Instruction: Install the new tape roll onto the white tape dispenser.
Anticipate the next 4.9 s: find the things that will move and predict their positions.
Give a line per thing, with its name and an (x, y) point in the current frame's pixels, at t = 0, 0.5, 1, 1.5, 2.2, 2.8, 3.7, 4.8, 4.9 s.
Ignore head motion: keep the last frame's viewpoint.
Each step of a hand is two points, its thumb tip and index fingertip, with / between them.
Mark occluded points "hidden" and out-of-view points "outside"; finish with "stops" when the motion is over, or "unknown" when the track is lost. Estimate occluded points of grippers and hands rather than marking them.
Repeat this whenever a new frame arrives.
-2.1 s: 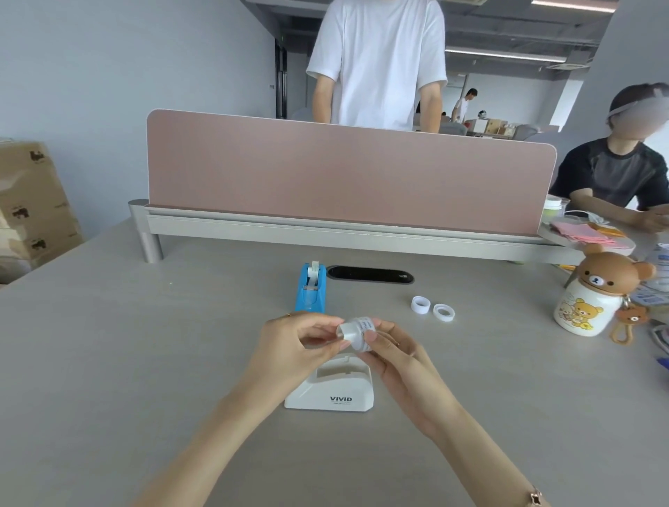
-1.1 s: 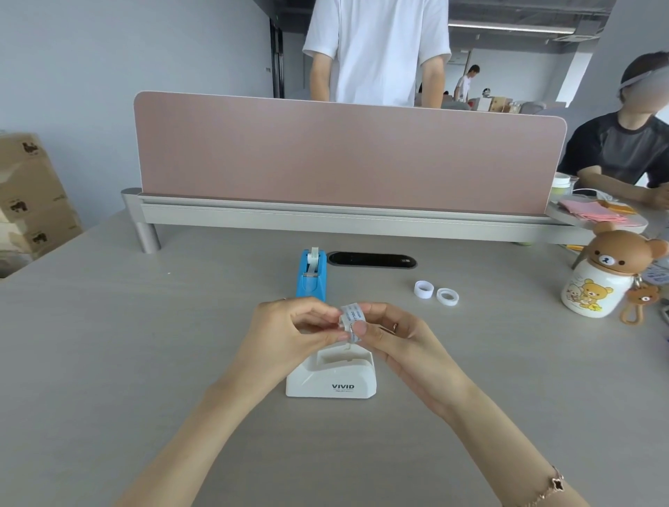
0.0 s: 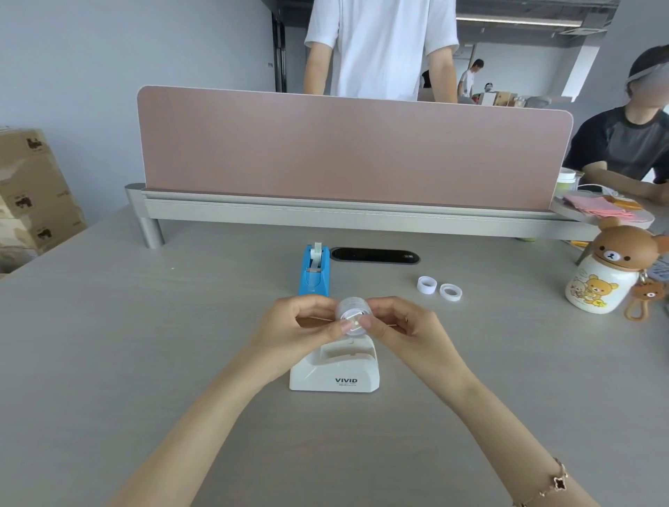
clear tape roll: (353, 316) (363, 314) (361, 309) (364, 310) (364, 318) (361, 307) (366, 319) (361, 326) (362, 326)
small white tape spindle: (355, 322) (362, 322) (360, 312) (363, 310) (365, 318) (360, 307) (366, 320) (360, 334) (361, 333)
left hand: (356, 320)/(353, 310) (360, 323)/(372, 278) (348, 312)/(357, 291) (357, 321)/(363, 288) (352, 335)/(354, 303) (336, 314)/(343, 306) (321, 307)/(328, 305) (311, 311)/(304, 300) (309, 311)/(304, 299)
right hand: (361, 318)/(357, 310) (369, 321)/(370, 316) (366, 310)/(361, 313) (369, 310)/(354, 319) (369, 315)/(353, 322) (367, 305)/(354, 317) (370, 315)/(371, 319) (363, 329)/(361, 319) (365, 330)/(361, 319)

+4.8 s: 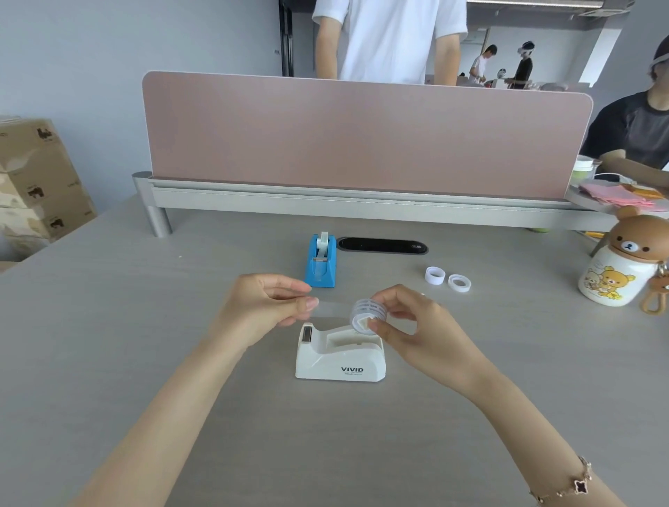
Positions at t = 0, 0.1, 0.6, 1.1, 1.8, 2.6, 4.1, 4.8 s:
clear tape roll: (368, 316) (369, 315) (366, 324) (359, 332) (352, 337) (355, 336) (358, 332) (358, 327)
small white tape spindle: (367, 323) (368, 322) (364, 331) (357, 340) hidden hidden hidden hidden
left hand: (317, 300)/(310, 289) (315, 300)/(310, 288) (294, 316)/(295, 306) (284, 321)/(285, 315) (285, 322)/(286, 317) (283, 353)/(278, 335) (316, 391)/(316, 356) (344, 383)/(332, 364)
right hand: (369, 318)/(367, 309) (371, 319)/(367, 309) (369, 327)/(364, 316) (362, 332)/(351, 320) (353, 350)/(352, 325) (359, 349)/(354, 321) (370, 339)/(357, 311) (378, 329)/(380, 321)

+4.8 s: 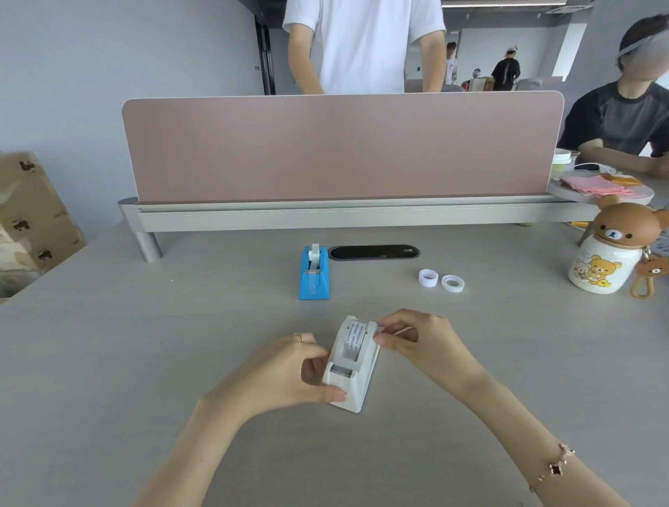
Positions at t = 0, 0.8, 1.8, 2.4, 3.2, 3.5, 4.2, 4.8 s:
clear tape roll: (355, 338) (352, 332) (352, 267) (350, 260) (346, 257) stops
white tape dispenser: (351, 365) (352, 357) (352, 285) (350, 278) (346, 273) stops
left hand: (345, 396)/(332, 377) (352, 401)/(353, 329) (345, 312)/(347, 305) (320, 274)/(309, 248) (314, 296)/(303, 267) (314, 294)/(300, 268) (314, 295)/(298, 269) (307, 306)/(302, 280)
right hand: (376, 338)/(377, 329) (366, 393)/(354, 330) (359, 308)/(352, 287) (358, 297)/(350, 279) (354, 291)/(351, 278) (352, 289)/(356, 278) (351, 289)/(354, 268) (360, 292)/(358, 284)

